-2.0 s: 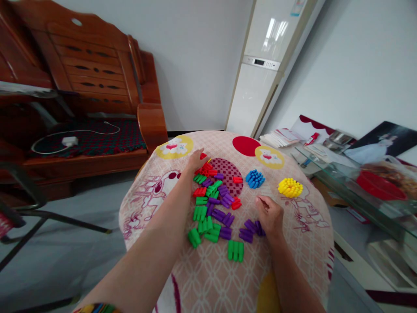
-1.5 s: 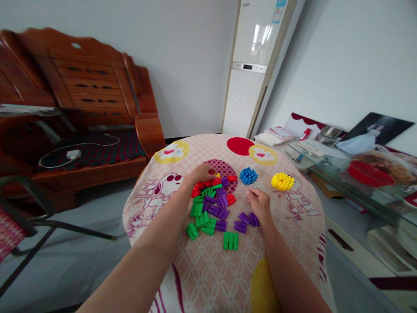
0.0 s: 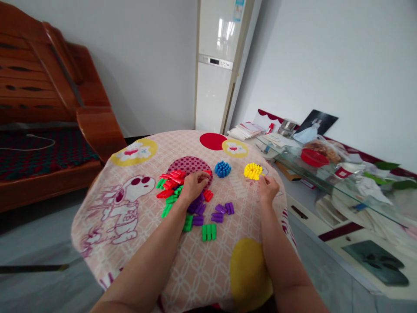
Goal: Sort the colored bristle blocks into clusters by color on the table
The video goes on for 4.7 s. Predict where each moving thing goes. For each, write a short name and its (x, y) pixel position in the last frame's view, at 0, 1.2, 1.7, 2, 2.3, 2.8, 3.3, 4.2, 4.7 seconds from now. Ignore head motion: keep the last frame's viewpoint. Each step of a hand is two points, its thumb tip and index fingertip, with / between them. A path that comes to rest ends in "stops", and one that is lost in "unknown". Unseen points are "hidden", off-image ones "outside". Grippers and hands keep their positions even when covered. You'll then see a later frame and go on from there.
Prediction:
purple bristle block: hidden hidden hidden (201, 193) (238, 186) (261, 187) stops
purple bristle block: hidden hidden hidden hidden hidden hidden hidden (220, 187) (260, 185)
left hand: (207, 180)/(209, 178) (201, 178)/(203, 175) (189, 173)/(192, 172) (181, 171)/(183, 169) (185, 172)/(187, 169) (185, 172)/(188, 170) (196, 189)/(200, 185) (218, 190)/(221, 187) (209, 184)/(212, 181)
right hand: (261, 175)/(258, 178) (227, 218)/(222, 209) (205, 200)/(203, 194) (206, 196)/(207, 194) (243, 186)/(243, 184) (266, 183)/(264, 181) (232, 188)/(230, 188) (225, 190)/(223, 188) (261, 187)/(260, 187)

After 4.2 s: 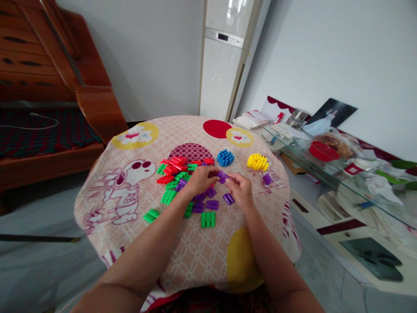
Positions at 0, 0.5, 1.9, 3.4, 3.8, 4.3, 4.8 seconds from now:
purple bristle block: (222, 177) (263, 176) hidden hidden hidden hidden hidden
purple bristle block: hidden hidden hidden (224, 179) (258, 176) stops
purple bristle block: hidden hidden (206, 166) (206, 166) (206, 166) (206, 166) (222, 173)
left hand: (219, 179)/(223, 176) (211, 172)/(213, 169) (173, 167)/(177, 164) (226, 185)/(228, 179) (203, 171)/(206, 166) (203, 173)/(207, 173) (223, 178)/(224, 175)
right hand: (227, 180)/(225, 178) (264, 178)/(263, 179) (255, 178)/(253, 177) (228, 182)/(226, 184) (258, 177)/(258, 178) (257, 176)/(257, 176) (224, 184)/(223, 172)

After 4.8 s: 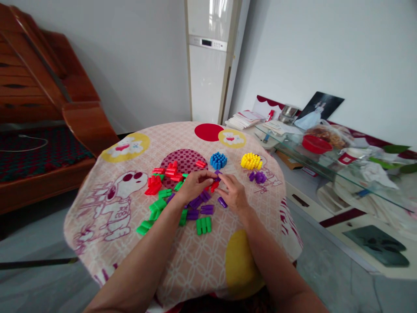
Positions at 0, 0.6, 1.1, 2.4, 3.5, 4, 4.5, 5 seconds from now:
purple bristle block: (216, 177) (218, 181) (221, 182) (267, 180) hidden hidden hidden hidden
purple bristle block: (223, 202) (223, 202) (223, 202) (223, 202) (224, 206) (224, 189) (238, 181) (267, 182)
red bristle block: (214, 185) (209, 184) (212, 182) (197, 173) (188, 166) (191, 166) stops
left hand: (215, 182)/(217, 178) (215, 190)/(219, 178) (215, 187)/(220, 176) (204, 176)/(205, 170) (188, 172)/(188, 163) (189, 173)/(190, 167) stops
right hand: (218, 188)/(216, 175) (222, 186)/(217, 175) (222, 186)/(219, 179) (264, 183)/(263, 182) (219, 200)/(220, 198) (226, 192)/(224, 185) (237, 184)/(236, 180) (266, 183)/(263, 178)

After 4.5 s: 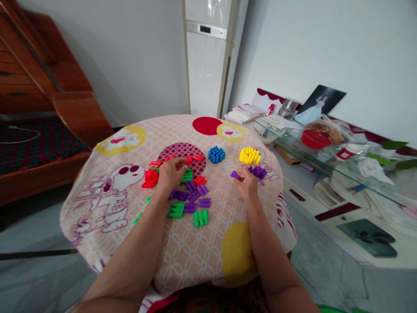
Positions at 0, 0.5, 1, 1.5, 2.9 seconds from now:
purple bristle block: (235, 176) (264, 176) (262, 176) hidden hidden
left hand: (186, 166)/(187, 161) (186, 167)/(186, 161) (186, 166)/(187, 161) (199, 181)/(201, 177) (190, 188)/(194, 185)
right hand: (235, 179)/(234, 174) (264, 177)/(261, 173) (263, 177)/(260, 173) (219, 182)/(218, 185) (271, 174)/(269, 180)

